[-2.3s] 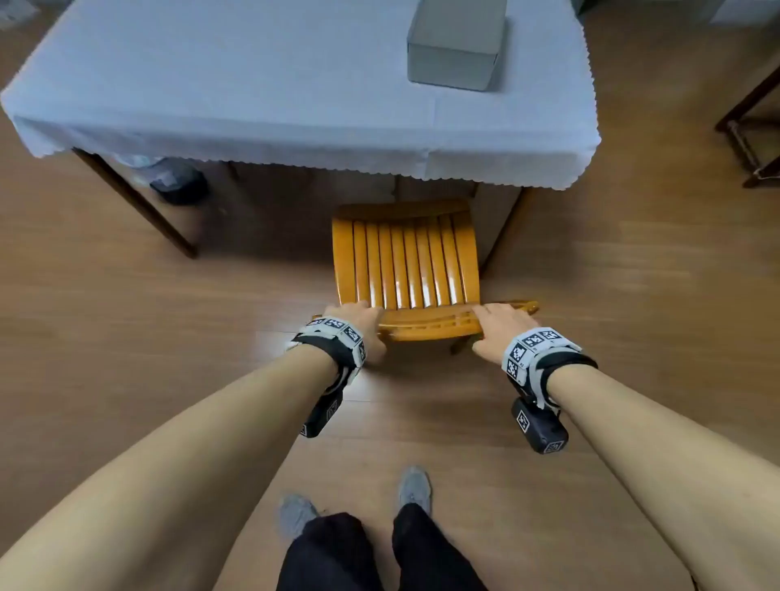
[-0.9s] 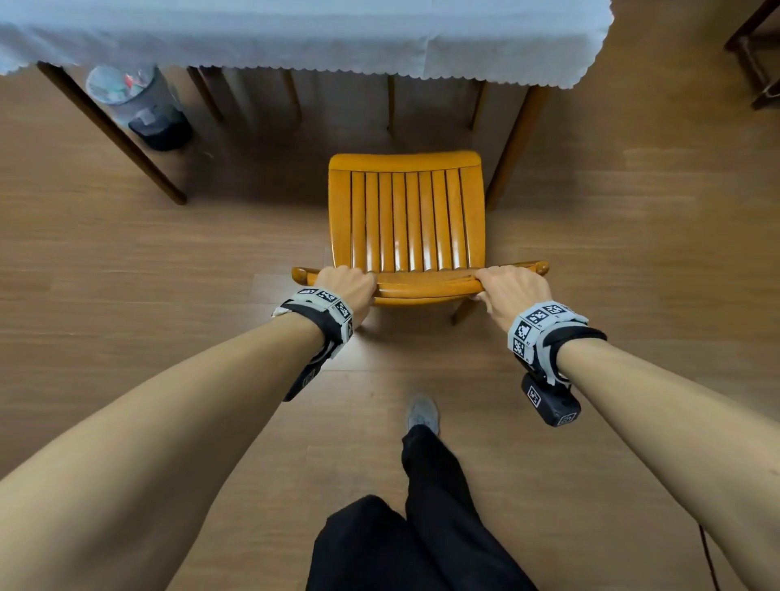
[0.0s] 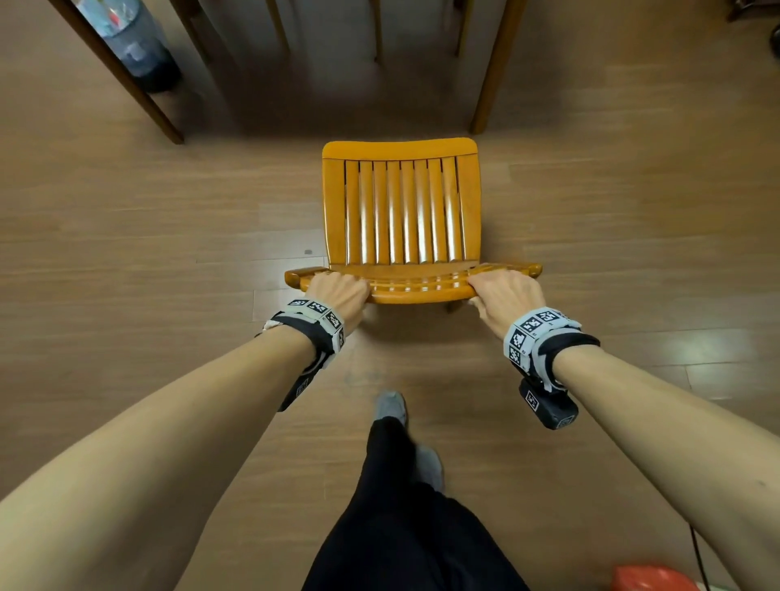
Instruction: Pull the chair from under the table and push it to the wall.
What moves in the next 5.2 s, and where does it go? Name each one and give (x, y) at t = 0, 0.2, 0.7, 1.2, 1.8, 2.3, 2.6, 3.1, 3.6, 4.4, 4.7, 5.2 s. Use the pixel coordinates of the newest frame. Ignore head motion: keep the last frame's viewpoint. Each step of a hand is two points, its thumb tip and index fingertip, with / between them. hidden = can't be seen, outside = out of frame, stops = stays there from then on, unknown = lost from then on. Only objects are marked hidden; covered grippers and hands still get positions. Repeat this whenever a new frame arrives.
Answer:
yellow wooden slatted chair: (405, 225) (406, 250) (394, 269) (434, 251) (434, 251) (434, 251) hidden hidden hidden hidden hidden hidden
left hand: (356, 294)/(356, 294) (357, 319)/(353, 318) (313, 329)/(308, 311) (44, 269)/(42, 241) outside outside outside outside outside outside outside outside
right hand: (470, 296)/(477, 290) (472, 323)/(479, 317) (440, 313)/(441, 293) (186, 240)/(200, 218) outside outside outside outside outside outside outside outside

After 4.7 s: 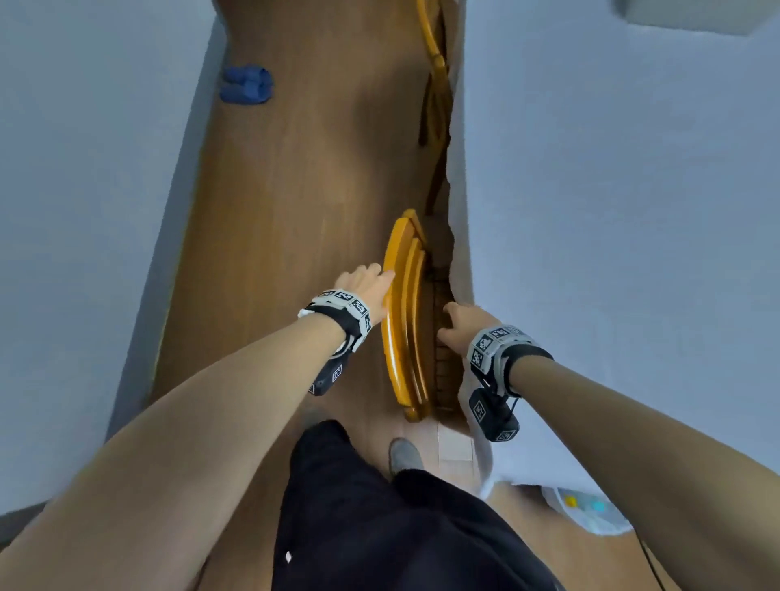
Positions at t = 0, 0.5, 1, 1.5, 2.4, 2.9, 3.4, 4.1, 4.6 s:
yellow wooden slatted chair: (412, 317) (412, 317) (410, 300) (395, 310) (271, 450) outside outside (376, 510) (376, 510)
left hand: (377, 300)/(388, 274) (382, 262)/(404, 262) (389, 258)/(393, 260) (359, 269)/(368, 273) (185, 464)/(195, 459) outside outside outside outside
right hand: (443, 328)/(448, 307) (418, 311)/(437, 317) (385, 338)/(402, 328) (367, 350)/(379, 347) (252, 544)/(261, 523) outside outside outside (27, 583)/(69, 526)

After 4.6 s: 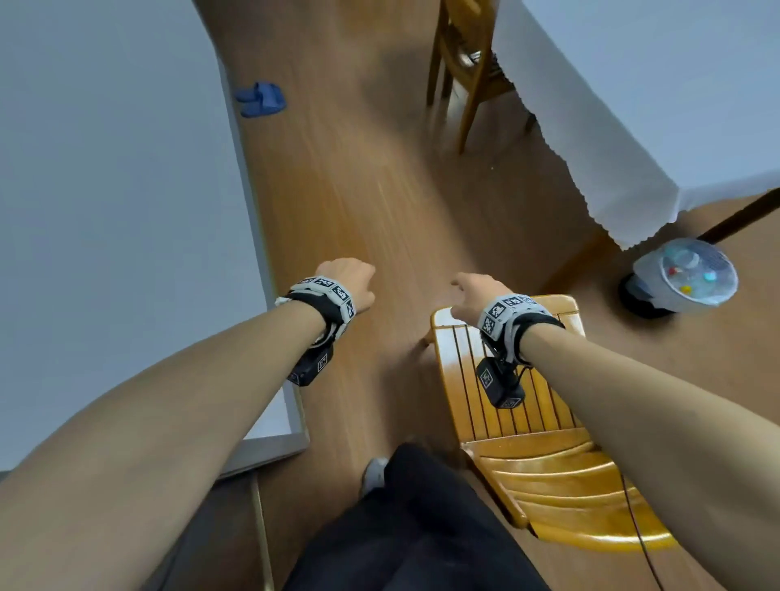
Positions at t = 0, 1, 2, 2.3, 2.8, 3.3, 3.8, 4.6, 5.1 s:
yellow wooden slatted chair: (469, 61) (469, 61) (469, 61) (463, 89) (451, 91) (438, 90) (421, 92) (385, 87) (361, 72)
left hand: (362, 289)/(364, 280) (407, 22)/(410, 19) outside outside outside outside outside outside outside
right hand: (458, 308)/(452, 281) (450, 56)/(452, 48) outside outside outside outside outside outside outside

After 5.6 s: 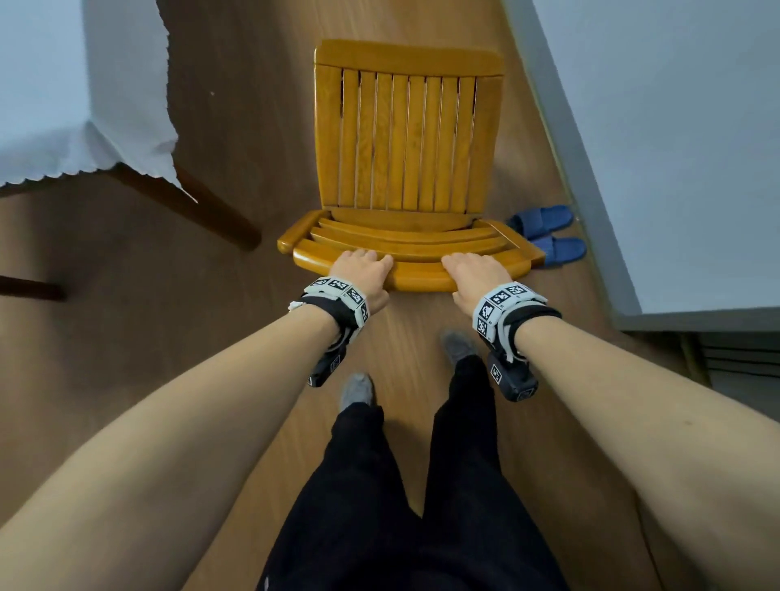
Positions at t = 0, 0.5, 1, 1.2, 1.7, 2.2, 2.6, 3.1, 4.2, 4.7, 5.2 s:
yellow wooden slatted chair: (406, 165) (399, 230) (392, 252) (396, 245) (396, 245) (410, 199) (413, 168) (420, 135) (493, 85) (533, 79) (517, 99)
left hand: (382, 288)/(386, 262) (338, 356)/(347, 336) (325, 377)/(333, 367) (328, 362)/(333, 354) (322, 356)/(337, 345) (343, 245)/(365, 232) (354, 134)/(364, 130) (313, 53)/(329, 61) outside outside outside
right hand: (454, 289)/(448, 267) (415, 370)/(413, 347) (405, 393)/(403, 371) (410, 377)/(408, 355) (412, 377)/(405, 355) (446, 273)/(441, 270) (458, 173)/(456, 173) (393, 120)/(393, 121) outside outside outside

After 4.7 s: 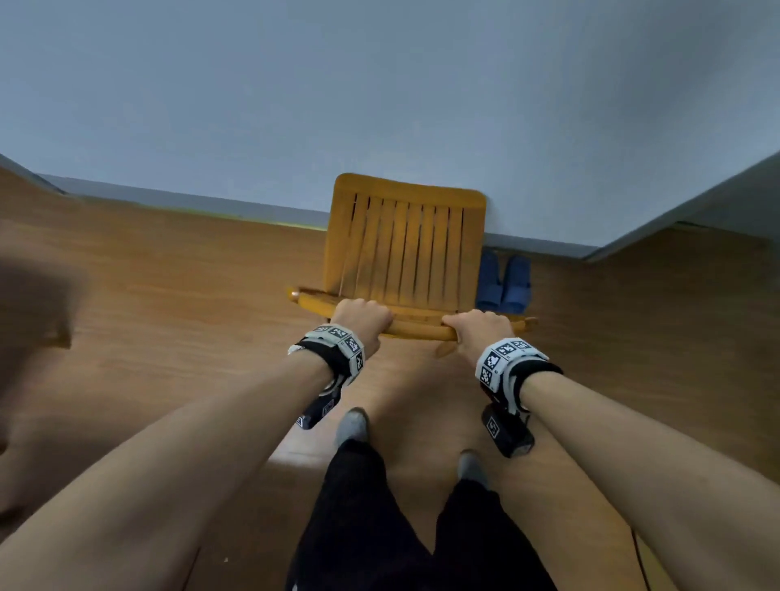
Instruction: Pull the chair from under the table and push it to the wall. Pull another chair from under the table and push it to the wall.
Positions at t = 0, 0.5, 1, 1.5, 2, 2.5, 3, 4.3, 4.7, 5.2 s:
yellow wooden slatted chair: (406, 262) (405, 274) (409, 261) (389, 283) stops
left hand: (371, 328)/(382, 325) (362, 370)/(375, 368) (256, 411)/(241, 362) outside outside outside outside outside outside outside
right hand: (458, 332)/(450, 336) (457, 382)/(442, 367) (338, 394)/(330, 378) (62, 402)/(44, 372) outside outside outside outside outside outside

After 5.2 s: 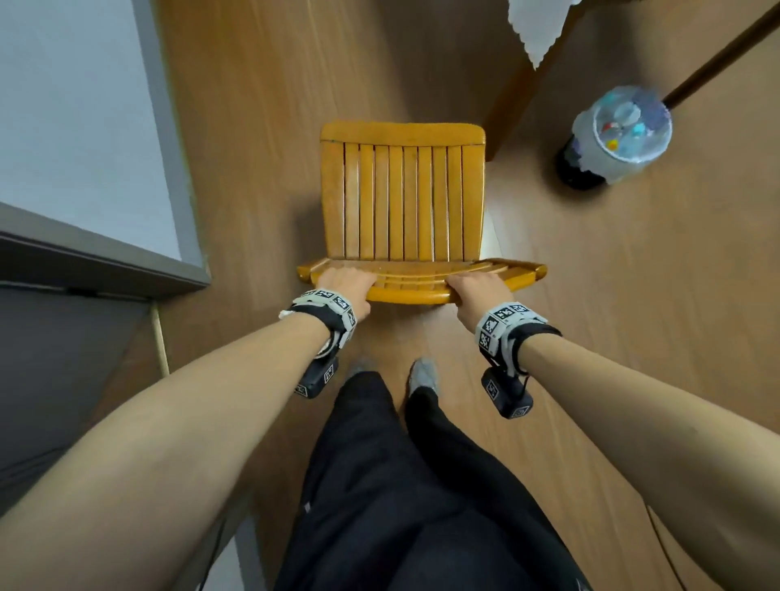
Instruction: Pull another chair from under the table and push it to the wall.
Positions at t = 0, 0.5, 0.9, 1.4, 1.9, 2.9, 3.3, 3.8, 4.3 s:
yellow wooden slatted chair: (405, 219) (407, 172) (408, 146) (415, 120) (417, 127) (382, 53) outside outside outside
left hand: (364, 299)/(368, 291) (367, 172)/(376, 156) (374, 75)/(371, 64) (404, 18)/(395, 6) (416, 89)/(416, 77) outside outside outside outside
right hand: (464, 302)/(453, 299) (479, 178)/(474, 179) (488, 76)/(483, 75) outside (514, 60)/(512, 65) outside outside outside outside

